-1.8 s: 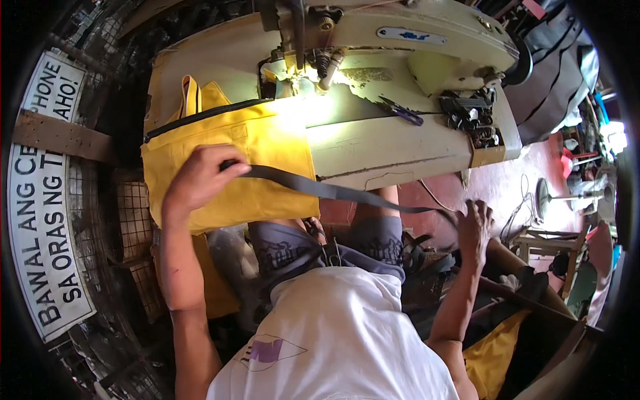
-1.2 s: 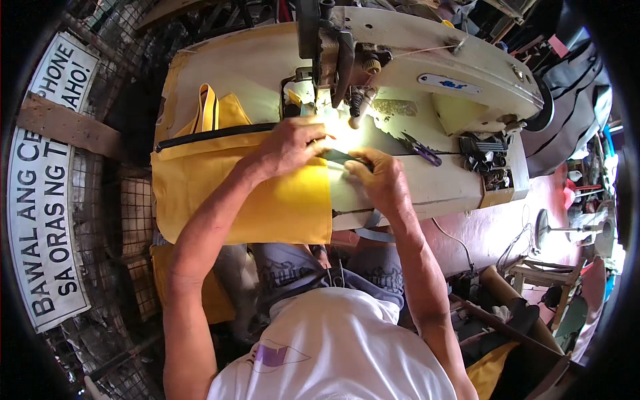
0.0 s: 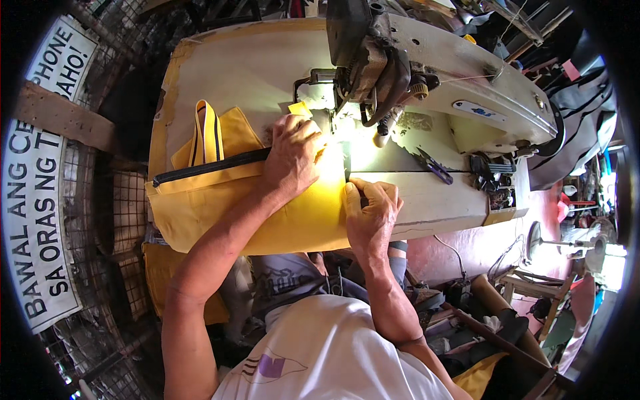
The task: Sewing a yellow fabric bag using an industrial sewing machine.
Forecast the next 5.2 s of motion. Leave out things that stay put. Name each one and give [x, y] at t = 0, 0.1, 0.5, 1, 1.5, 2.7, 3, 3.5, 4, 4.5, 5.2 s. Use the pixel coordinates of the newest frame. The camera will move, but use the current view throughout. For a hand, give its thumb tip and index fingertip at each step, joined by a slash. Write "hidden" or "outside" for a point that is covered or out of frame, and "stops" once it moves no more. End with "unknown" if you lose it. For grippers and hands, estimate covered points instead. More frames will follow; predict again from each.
black binding tape: [349, 175] [350, 175] [349, 170] [348, 171] [341, 165] [337, 166] [338, 167] [342, 172] [341, 175] [354, 199] [355, 201]
left hand: [329, 151]/[328, 141] [332, 154]/[330, 143] [336, 161]/[332, 149] [332, 171]/[333, 160] [327, 168]/[334, 157] [332, 175]/[340, 154] stops
right hand: [350, 190]/[352, 183] [351, 190]/[353, 184] [346, 179]/[352, 169] [347, 182]/[351, 170] [343, 184]/[344, 174] [341, 183]/[342, 173] [343, 188]/[344, 171] [347, 197]/[347, 181] [344, 204]/[340, 188] [344, 145]/[344, 137] [349, 153]/[351, 148]

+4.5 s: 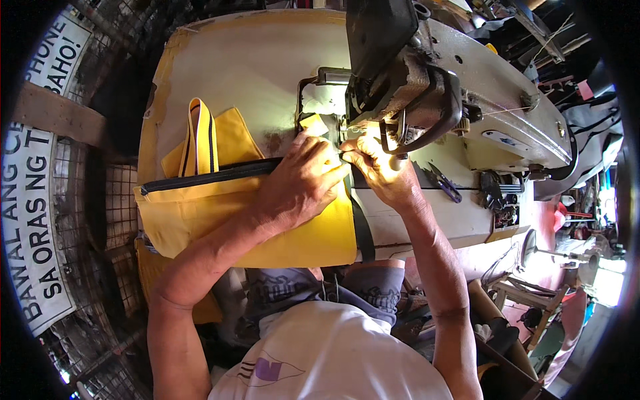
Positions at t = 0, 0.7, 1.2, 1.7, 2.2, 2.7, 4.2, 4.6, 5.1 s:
yellow fabric bag: [243, 203] [244, 204] [244, 202] [246, 202] [253, 194] [251, 197] [247, 189] stops
black binding tape: [358, 215] [359, 217] [358, 217] [359, 219] [359, 223] [359, 232] [362, 218] stops
left hand: [339, 186]/[347, 166] [339, 186]/[346, 169] [335, 182]/[338, 169] [333, 182]/[338, 171] [330, 163]/[334, 151] [332, 153]/[335, 140] [322, 148]/[334, 123] [321, 145]/[333, 122] [326, 144]/[334, 121]
right hand: [350, 156]/[352, 147] [356, 163]/[358, 158] [356, 180]/[349, 167] [363, 196]/[347, 175] [351, 177]/[349, 155] [354, 171]/[350, 151] [394, 176]/[393, 159] [488, 188]/[513, 183] [486, 192]/[504, 183]

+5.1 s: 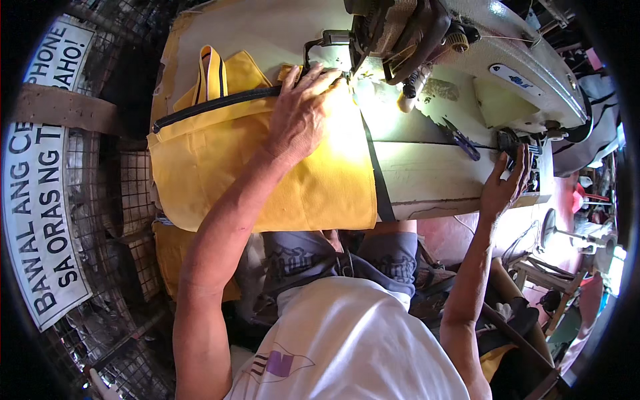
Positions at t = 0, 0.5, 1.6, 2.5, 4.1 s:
black binding tape: [378, 175] [378, 175] [370, 176] [374, 199] [361, 135]
left hand: [337, 103]/[343, 81] [335, 104]/[342, 80] [342, 128]/[347, 110] [334, 118]/[345, 97] [341, 141]/[346, 121]
right hand: [504, 153]/[523, 144] [507, 154]/[516, 142] [363, 128]/[364, 116] [360, 140]/[356, 120] [362, 165]/[362, 146]

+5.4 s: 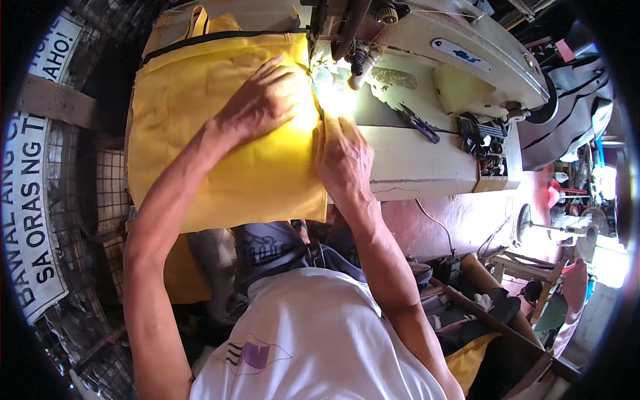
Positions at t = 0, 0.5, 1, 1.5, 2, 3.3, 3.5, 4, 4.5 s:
yellow fabric bag: [225, 128] [227, 129] [224, 129] [221, 125] [219, 126] [220, 104] [217, 103] [222, 109] [224, 111]
black binding tape: [319, 105] [331, 137] [323, 133] [318, 126] [317, 133] [312, 100] [312, 96] [328, 150] [325, 158]
left hand: [298, 117]/[302, 101] [298, 209]/[315, 184] [295, 202]/[307, 189] [303, 159]/[314, 138] [300, 144]/[317, 119] [301, 112]/[310, 96] [298, 110]/[308, 93] [304, 184]/[313, 169] [304, 182]/[311, 170]
right hand: [325, 130]/[326, 120] [343, 155]/[345, 145] [329, 161]/[333, 147] [320, 163]/[323, 154] [321, 173]/[321, 152] [318, 131]/[315, 119] [321, 134]/[319, 117] [333, 195]/[343, 165] [328, 199]/[338, 165]

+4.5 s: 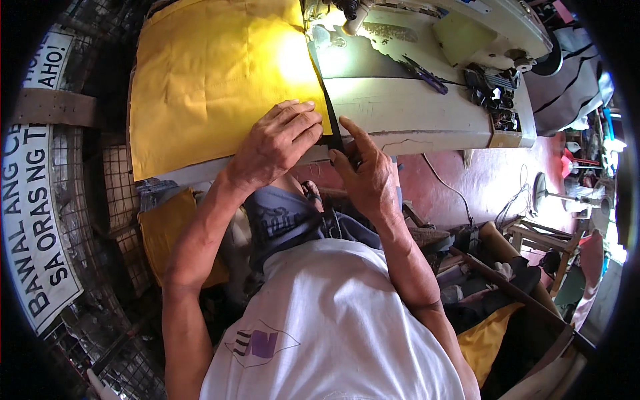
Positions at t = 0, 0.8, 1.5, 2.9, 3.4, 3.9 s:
yellow fabric bag: [222, 78] [224, 89] [226, 89] [217, 52] [220, 38] [219, 28]
black binding tape: [331, 115] [333, 126] [326, 122] [323, 100] [318, 74] [314, 57]
left hand: [311, 142]/[317, 128] [311, 140]/[323, 130] [304, 133]/[320, 126] [314, 111]/[318, 80] [302, 85]/[308, 62] [295, 63]/[300, 44]
right hand: [337, 157]/[345, 121] [335, 165]/[344, 139] [332, 168]/[335, 137] [332, 158]/[329, 115] [330, 124]/[321, 87] [321, 96]/[313, 64]

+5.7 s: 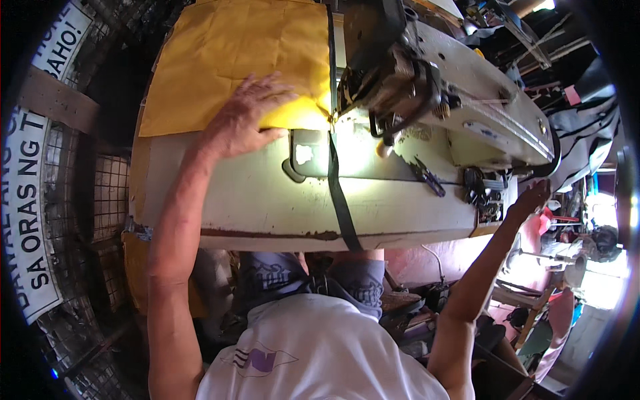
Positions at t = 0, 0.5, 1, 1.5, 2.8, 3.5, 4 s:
yellow fabric bag: [240, 68] [228, 100] [217, 157] [208, 164] [219, 170] [229, 188] [240, 191]
black binding tape: [336, 185] [336, 154] [352, 183] [372, 206] [341, 197] [337, 211] [341, 209]
left hand: [289, 131]/[303, 99] [274, 153]/[283, 123] [286, 172]/[289, 160] [315, 134]/[317, 123] [312, 157]/[322, 143] [322, 166]/[334, 141] [324, 161]/[332, 146]
right hand: [542, 185]/[547, 180] [340, 150]/[337, 137] [350, 150]/[347, 130] [358, 144]/[347, 127] [347, 160]/[348, 150] [340, 162]/[339, 152] [429, 177]/[440, 163]

